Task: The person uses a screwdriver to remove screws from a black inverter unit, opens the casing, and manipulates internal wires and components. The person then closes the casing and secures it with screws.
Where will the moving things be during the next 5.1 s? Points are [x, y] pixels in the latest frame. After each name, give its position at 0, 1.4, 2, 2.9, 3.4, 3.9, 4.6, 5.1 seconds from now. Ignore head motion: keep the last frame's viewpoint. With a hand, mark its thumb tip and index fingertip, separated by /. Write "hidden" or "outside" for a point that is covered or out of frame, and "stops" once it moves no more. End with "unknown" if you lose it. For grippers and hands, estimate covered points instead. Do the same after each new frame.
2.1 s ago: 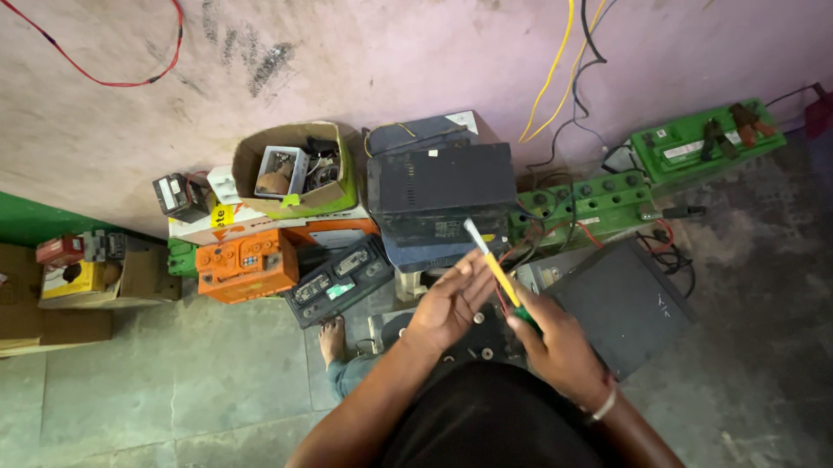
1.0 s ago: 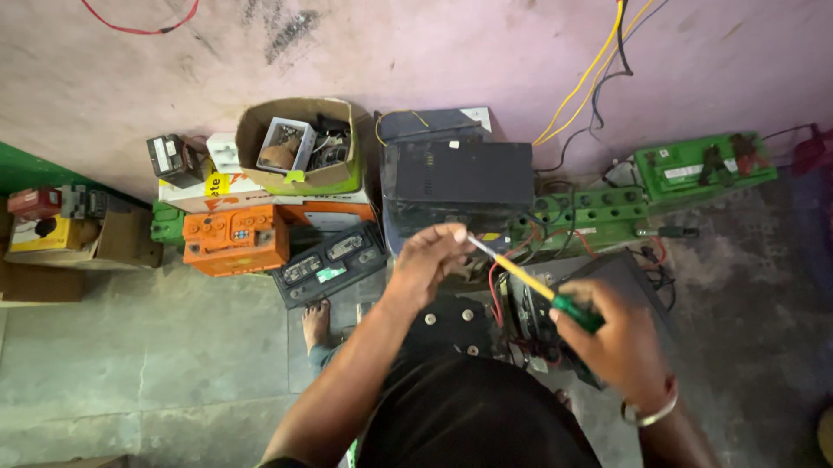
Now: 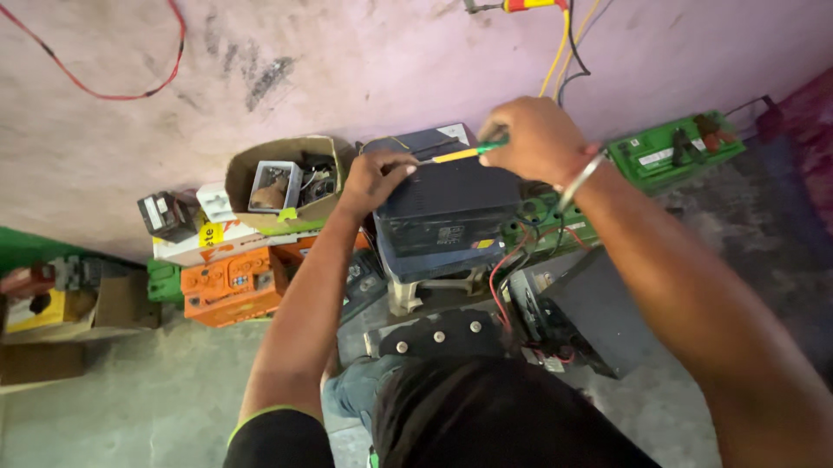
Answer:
screwdriver with green handle and yellow shaft: [469, 153] [425, 136] [407, 139] [398, 111] [398, 117] [397, 122] [404, 114] [403, 122]
left hand: [411, 170]/[413, 161] [396, 161]/[404, 154] [389, 158]/[395, 153] [398, 163]/[394, 153] [395, 157]/[396, 152] [396, 157]/[395, 153] [393, 159]/[396, 153] [396, 165]/[395, 156]
right hand: [484, 161]/[485, 139] [440, 114]/[441, 105] [417, 110]/[416, 104] [391, 90]/[379, 59] [391, 95]/[374, 67] [382, 103]/[367, 75] [392, 96]/[385, 63] [391, 106]/[383, 65]

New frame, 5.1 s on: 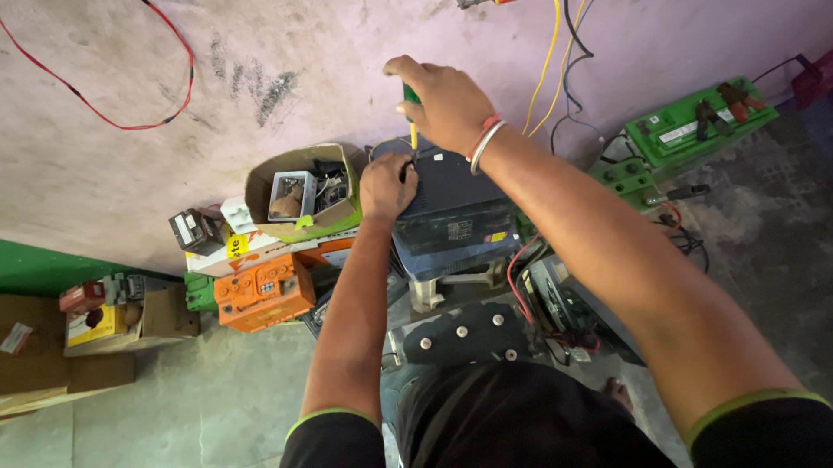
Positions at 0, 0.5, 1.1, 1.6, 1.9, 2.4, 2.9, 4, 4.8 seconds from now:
right hand: [401, 109]/[392, 69] [414, 99]/[400, 58] [402, 105]/[395, 79] [406, 100]/[392, 79] [393, 102]/[381, 76] [401, 107]/[390, 72] [397, 105]/[403, 75] [415, 97]/[416, 79] [420, 119]/[408, 93]

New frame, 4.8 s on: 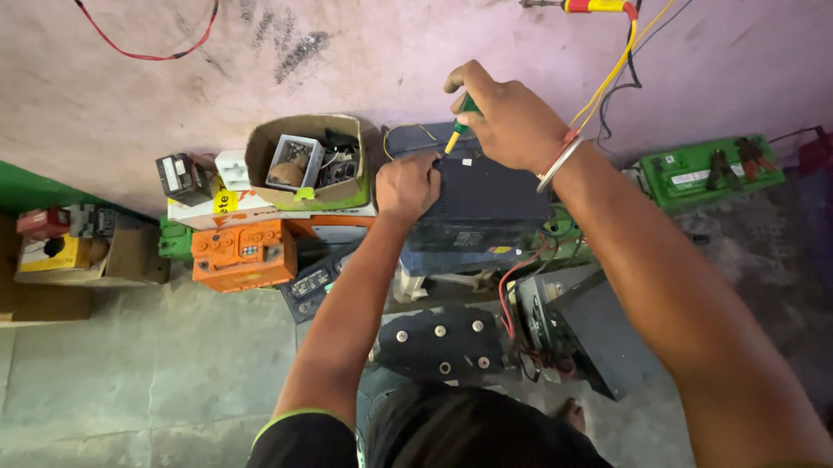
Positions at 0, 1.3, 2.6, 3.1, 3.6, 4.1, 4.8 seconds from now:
screwdriver with green handle and yellow shaft: [458, 130] [613, 158] [530, 326] [591, 223] [561, 157] [548, 156] [593, 186]
left hand: [434, 170]/[436, 157] [417, 182]/[410, 162] [500, 283]/[528, 285] [534, 188]/[535, 162] [532, 186]/[525, 156] [529, 185]/[522, 154] [527, 186]/[517, 152]
right hand: [463, 117]/[457, 87] [703, 139]/[714, 121] [508, 327]/[513, 313] [553, 172]/[558, 171] [539, 162]/[545, 155] [532, 163]/[539, 151] [530, 164]/[539, 149]

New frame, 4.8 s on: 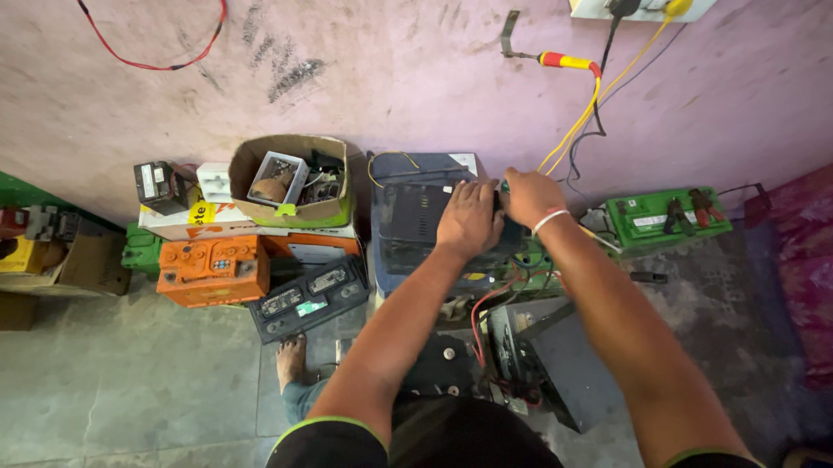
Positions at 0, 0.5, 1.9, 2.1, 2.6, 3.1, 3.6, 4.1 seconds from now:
screwdriver with green handle and yellow shaft: [560, 217] [519, 184] [546, 164] [545, 166] [553, 161] [558, 156] [546, 158] [549, 157]
right hand: [503, 193]/[512, 181] [504, 185]/[522, 184] [558, 148]/[568, 121] [548, 150]/[564, 122] [563, 140]/[572, 120] [570, 140]/[579, 113] [559, 136]/[559, 113] [555, 139]/[561, 109]

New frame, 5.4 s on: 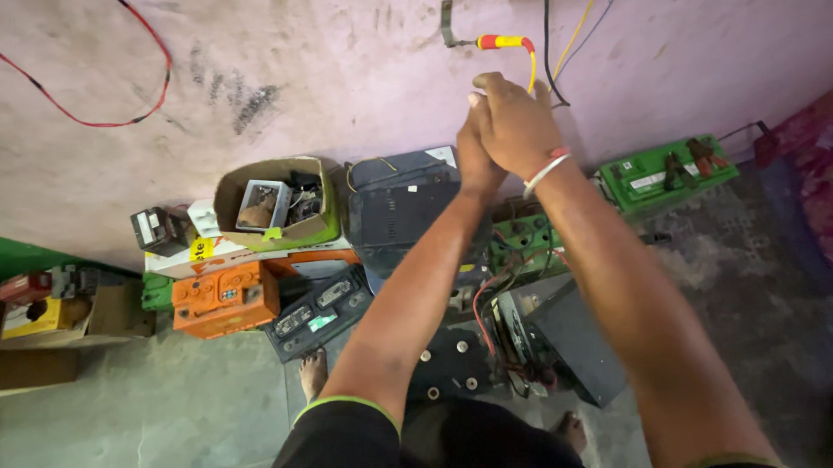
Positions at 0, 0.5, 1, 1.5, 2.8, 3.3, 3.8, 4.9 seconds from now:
left hand: [516, 119]/[500, 101] [515, 108]/[517, 116] [513, 119]/[510, 114] [501, 109]/[508, 111] [520, 114]/[511, 103] [500, 120]/[491, 116] [524, 124]/[509, 113] [307, 229]/[305, 230]
right hand: [477, 103]/[481, 84] [485, 98]/[494, 78] [477, 105]/[484, 77] [474, 105]/[495, 59] [466, 105]/[501, 66] [457, 110]/[469, 77] [484, 108]/[487, 77] [511, 255]/[514, 241]

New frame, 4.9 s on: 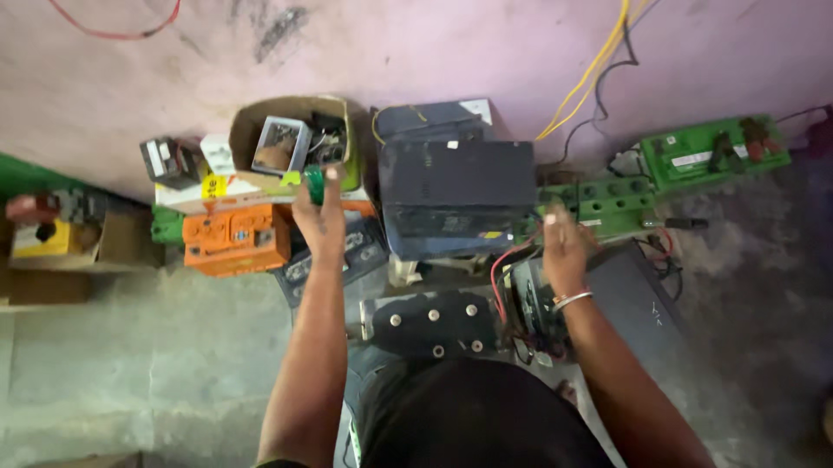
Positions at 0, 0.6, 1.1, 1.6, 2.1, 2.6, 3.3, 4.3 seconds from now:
screwdriver with green handle and yellow shaft: [315, 186] [364, 187] [367, 174] [370, 152] [374, 129] [380, 99] hidden [376, 114]
black inverter unit with yellow sticker: [459, 190] [454, 197] [401, 231] [388, 223] [450, 185] [453, 175] [454, 184] [448, 178]
left hand: [333, 170]/[329, 171] [382, 184]/[364, 166] [378, 173]/[366, 164] [382, 148]/[371, 144] [397, 131]/[386, 135] [397, 98]/[396, 109] [395, 109]/[393, 123] [387, 109]/[375, 131]
right hand: [550, 220]/[554, 204] [530, 233]/[504, 239] [453, 233]/[428, 243] [442, 252]/[421, 259] [511, 236]/[498, 234] [514, 231]/[502, 226] [514, 237]/[497, 231] [520, 233]/[495, 239]

